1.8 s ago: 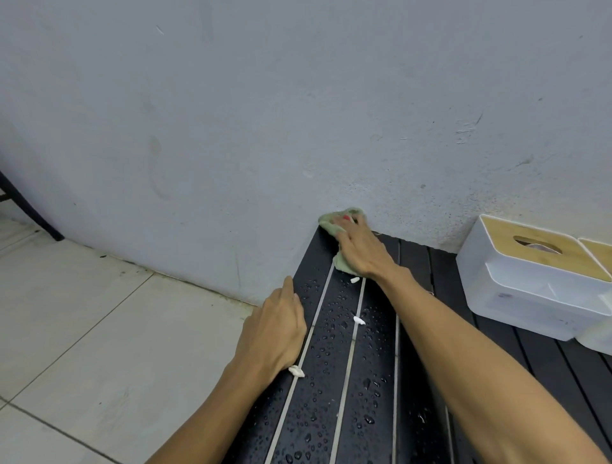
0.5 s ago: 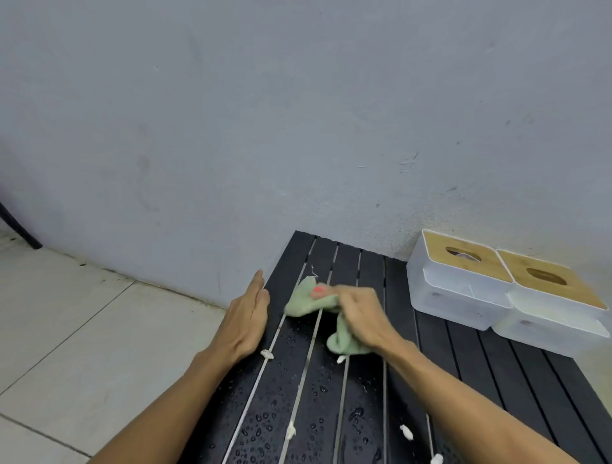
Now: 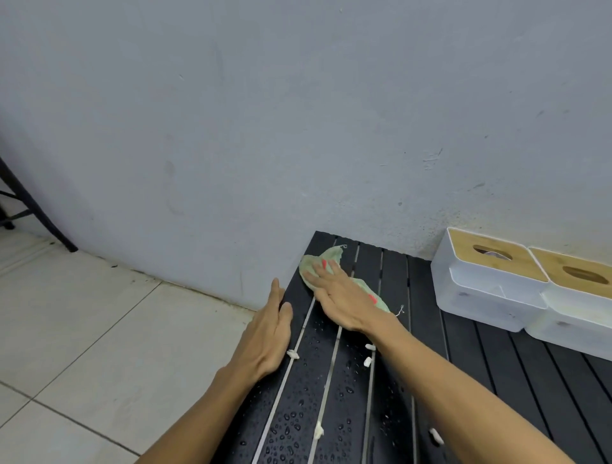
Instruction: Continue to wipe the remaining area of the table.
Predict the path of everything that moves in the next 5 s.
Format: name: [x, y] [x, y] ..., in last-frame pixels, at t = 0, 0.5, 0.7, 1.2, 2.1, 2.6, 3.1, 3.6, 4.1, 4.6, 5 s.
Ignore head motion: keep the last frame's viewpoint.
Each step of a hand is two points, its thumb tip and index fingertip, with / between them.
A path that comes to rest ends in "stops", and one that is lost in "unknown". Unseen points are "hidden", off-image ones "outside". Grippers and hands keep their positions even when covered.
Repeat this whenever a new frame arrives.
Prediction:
light green cloth: [333, 273] [315, 253] [318, 244] [298, 317] [413, 322] [407, 365] [429, 355] [562, 430] outside outside outside
bunch of small white scraps: [368, 360] [368, 360] [368, 360] [368, 360] [368, 360] [368, 360] [368, 360] [368, 360] outside outside outside
left hand: [286, 302]/[277, 275] [288, 298]/[275, 269] [287, 299]/[276, 268] [271, 311]/[269, 287] [295, 370]/[290, 330] [302, 372]/[294, 329] [303, 378]/[296, 332] [299, 385]/[293, 339] [295, 377]/[291, 339] stops
right hand: [317, 287]/[305, 268] [309, 257]/[302, 245] [311, 251]/[308, 240] [293, 341]/[274, 320] [408, 297]/[375, 308] [403, 391]/[380, 363] [415, 377]/[407, 342] [549, 377]/[520, 387] outside outside outside

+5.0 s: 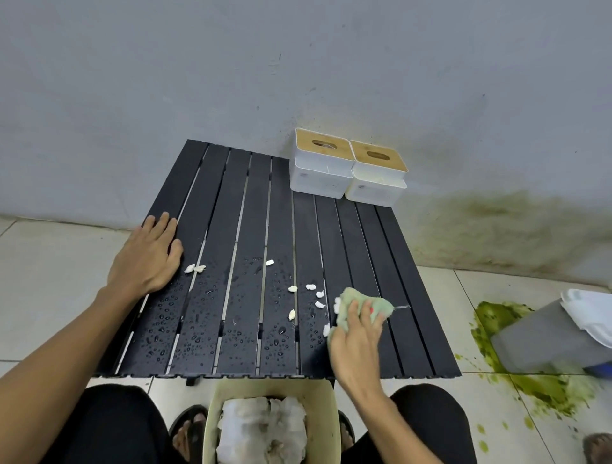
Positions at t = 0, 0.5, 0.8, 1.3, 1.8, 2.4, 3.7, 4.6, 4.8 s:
light green cloth: [361, 306] [403, 315] [381, 333] [343, 285] [349, 280] [303, 294] [244, 237] [214, 223] [193, 257]
bunch of small white scraps: [320, 302] [315, 305] [315, 305] [315, 306] [311, 318] [309, 325] [310, 330] stops
left hand: [175, 240]/[169, 219] [176, 240]/[169, 220] [175, 240]/[169, 219] [175, 240]/[168, 219] [178, 240]/[170, 219] [178, 239]/[171, 218] [163, 238]/[168, 215] [152, 234]/[160, 214] [150, 236]/[160, 213]
right hand: [341, 322]/[358, 296] [389, 316]/[411, 312] [352, 340]/[391, 334] [337, 292]/[343, 259] [361, 273]/[346, 241] [316, 301]/[292, 277] [247, 243]/[227, 225] [201, 229]/[201, 204] [192, 263]/[176, 239]

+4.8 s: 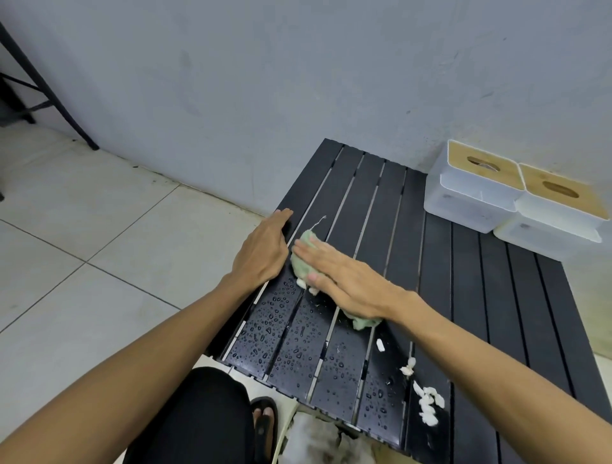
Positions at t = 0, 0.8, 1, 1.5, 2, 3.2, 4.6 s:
light green cloth: [312, 263] [369, 268] [343, 248] [339, 265] [327, 277] [411, 315] [400, 289]
bunch of small white scraps: [427, 397] [427, 397] [427, 397] [427, 397] [427, 397] [424, 393] [416, 422]
left hand: [276, 230]/[289, 209] [275, 229]/[288, 211] [278, 224]/[286, 208] [286, 224]/[294, 212] [285, 232]/[295, 214] [297, 252]/[297, 229] [290, 289]/[293, 255]
right hand: [310, 270]/[300, 240] [349, 228]/[336, 213] [310, 237]/[298, 242] [340, 253]/[328, 246] [342, 305]/[321, 279] [427, 339]/[413, 307] [401, 292]/[403, 263]

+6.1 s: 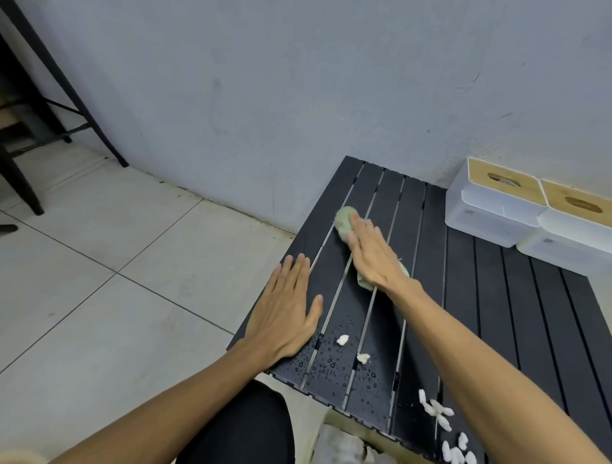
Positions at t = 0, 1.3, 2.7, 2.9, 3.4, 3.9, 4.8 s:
light green cloth: [351, 232] [291, 282] [269, 322] [276, 320] [278, 342] [288, 349] [337, 347]
left hand: [319, 292]/[305, 252] [273, 289]/[268, 257] [263, 265]/[283, 263] [260, 264]/[283, 267] [263, 265]/[285, 269] [268, 277]/[280, 263] [282, 291]/[282, 266]
right hand: [353, 234]/[355, 216] [300, 290]/[287, 265] [282, 323]/[259, 298] [280, 325]/[263, 294] [295, 337]/[258, 337] [274, 353]/[280, 309] [337, 328]/[343, 306]

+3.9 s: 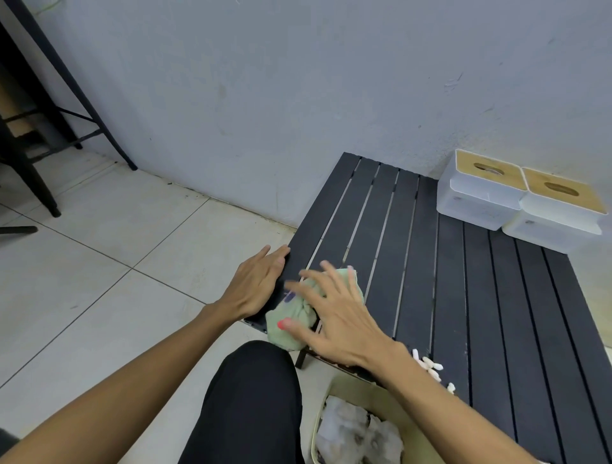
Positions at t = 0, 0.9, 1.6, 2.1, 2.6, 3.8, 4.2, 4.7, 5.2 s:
light green cloth: [298, 314] [340, 314] [373, 334] [370, 342] [421, 309] [412, 360] [406, 372] [415, 355] [404, 398]
bunch of small white scraps: [430, 368] [430, 368] [430, 368] [430, 368] [430, 368] [431, 401] [416, 424] hidden hidden
left hand: [279, 257]/[288, 246] [291, 268]/[289, 249] [298, 272]/[294, 249] [318, 279]/[315, 254] stops
right hand: [287, 316]/[290, 282] [339, 297]/[345, 280] [381, 318]/[382, 313] [376, 332]/[385, 323] [436, 284]/[456, 288] [426, 365]/[414, 330] [424, 381]/[412, 347] [420, 356]/[417, 320] [422, 411]/[403, 368]

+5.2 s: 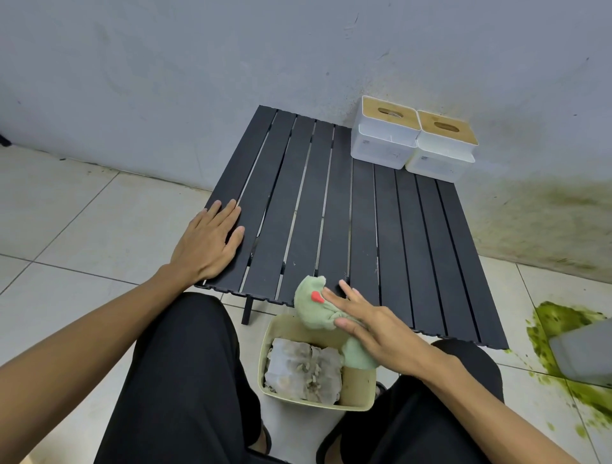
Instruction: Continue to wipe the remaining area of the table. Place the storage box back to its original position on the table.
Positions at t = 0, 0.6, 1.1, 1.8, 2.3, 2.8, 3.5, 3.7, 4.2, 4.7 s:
light green cloth: [323, 312] [311, 269] [306, 227] [256, 201] [225, 275] [248, 269] [412, 278] [436, 290] [442, 314] [442, 314]
left hand: [240, 228]/[236, 206] [239, 228]/[236, 207] [237, 228]/[236, 205] [208, 210]/[207, 186] [190, 202]/[200, 188] [216, 226]/[220, 210] [226, 229]/[224, 212] [229, 227]/[223, 212] [298, 192]/[293, 161] [373, 131]/[358, 78]
right hand: [338, 318]/[321, 289] [320, 293]/[309, 262] [299, 218]/[302, 198] [243, 189]/[244, 172] [201, 254]/[187, 231] [249, 276]/[240, 252] [424, 263]/[427, 243] [450, 277]/[454, 256] [443, 232]/[468, 208] [389, 148]/[432, 111]

